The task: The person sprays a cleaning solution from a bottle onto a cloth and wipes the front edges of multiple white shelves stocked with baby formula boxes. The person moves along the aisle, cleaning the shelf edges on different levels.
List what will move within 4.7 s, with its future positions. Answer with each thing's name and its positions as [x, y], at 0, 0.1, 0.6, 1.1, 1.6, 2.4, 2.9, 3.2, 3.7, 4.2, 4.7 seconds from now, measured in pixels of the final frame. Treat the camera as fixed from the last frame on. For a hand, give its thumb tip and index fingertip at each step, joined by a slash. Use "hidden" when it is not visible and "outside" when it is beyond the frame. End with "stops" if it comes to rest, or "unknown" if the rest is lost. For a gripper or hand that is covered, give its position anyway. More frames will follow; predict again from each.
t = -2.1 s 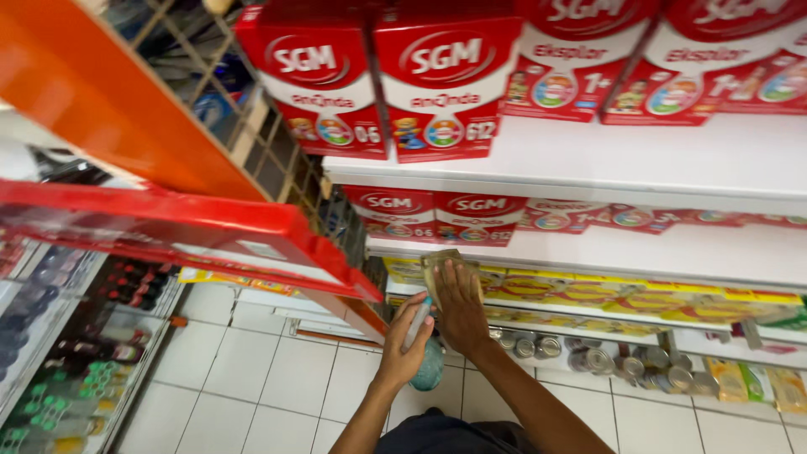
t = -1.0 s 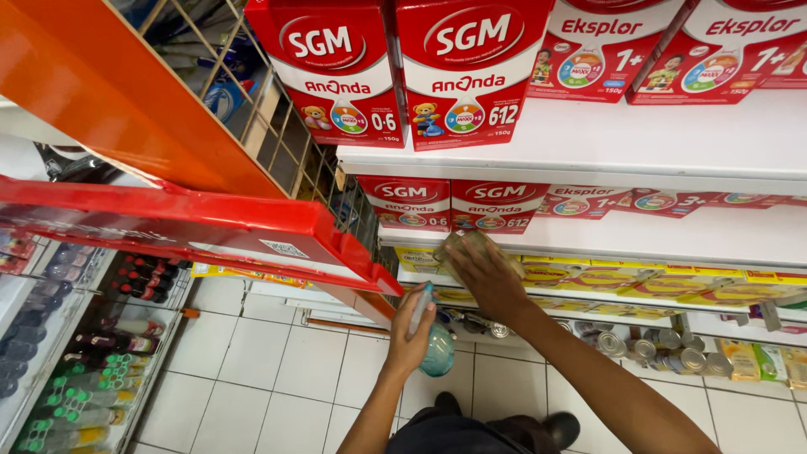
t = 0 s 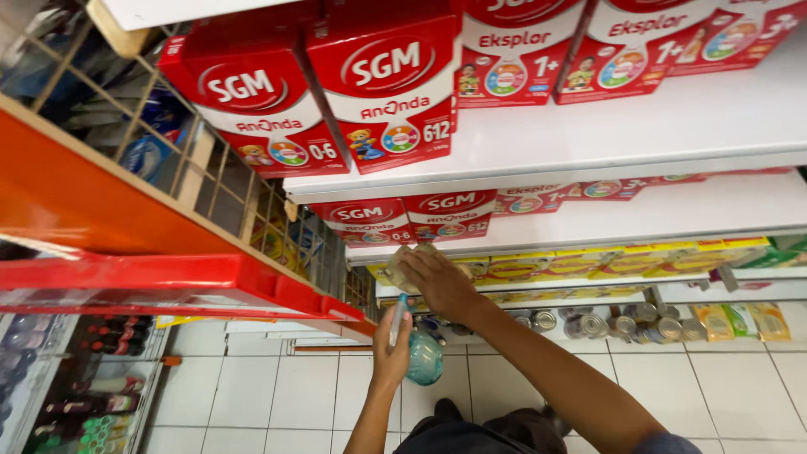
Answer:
teal spray bottle: [422, 354] [433, 355] [445, 363] [494, 357] [583, 360] [694, 307] [697, 299] [684, 304] [671, 309] [661, 319] [666, 313]
yellowish cleaning cloth: [410, 269] [431, 266] [452, 267] [520, 254] [696, 272] outside outside outside [704, 229] [795, 218] [781, 219]
left hand: [407, 315]/[410, 302] [422, 314]/[426, 302] [438, 320]/[445, 310] [496, 304]/[503, 300] [602, 301]/[605, 305] [732, 230]/[715, 252] [738, 222]/[715, 247] [720, 225]/[696, 244] [691, 264]/[676, 249] [680, 271]/[662, 260] [686, 266]/[671, 257]
right hand: [420, 292]/[400, 262] [443, 285]/[421, 257] [467, 287]/[447, 255] [536, 281]/[511, 252] [696, 292]/[713, 266] outside outside outside [687, 259]/[692, 228] [786, 254]/[785, 223] [787, 251]/[760, 228]

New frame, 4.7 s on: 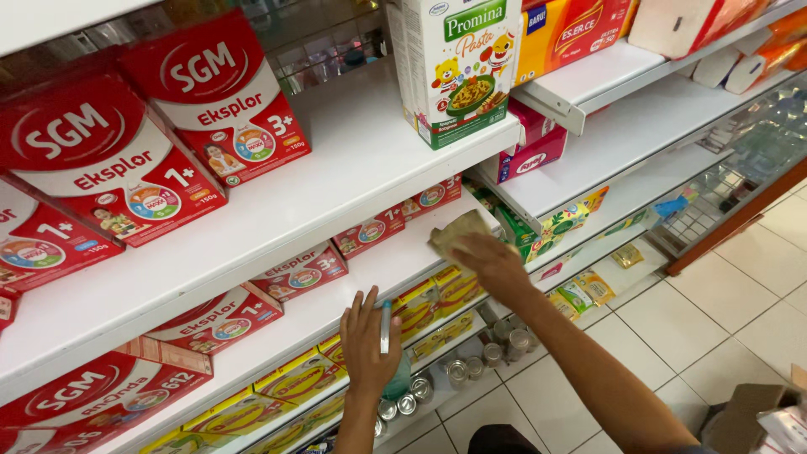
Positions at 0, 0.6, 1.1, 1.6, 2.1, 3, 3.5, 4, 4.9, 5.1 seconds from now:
teal spray bottle: [398, 373] [403, 372] [404, 371] [401, 373] [381, 397] outside outside outside outside outside
yellowish cleaning cloth: [462, 237] [462, 230] [415, 252] [454, 235] [478, 232] [338, 302] [237, 379] [277, 343] [310, 330] [401, 285]
left hand: [394, 318]/[385, 312] [406, 315]/[395, 305] [406, 317]/[395, 307] [403, 318]/[392, 310] [388, 341]/[374, 327] [231, 438]/[219, 421] [206, 451]/[194, 428] [222, 440]/[209, 422] [249, 432]/[246, 409] [290, 425]/[288, 404]
right hand: [480, 261]/[452, 251] [480, 258]/[454, 247] [429, 284]/[402, 269] [456, 269]/[438, 250] [487, 264]/[469, 242] [347, 337]/[329, 318] [251, 418]/[224, 399] [276, 385]/[258, 359] [334, 360]/[299, 348] [411, 322]/[393, 291]

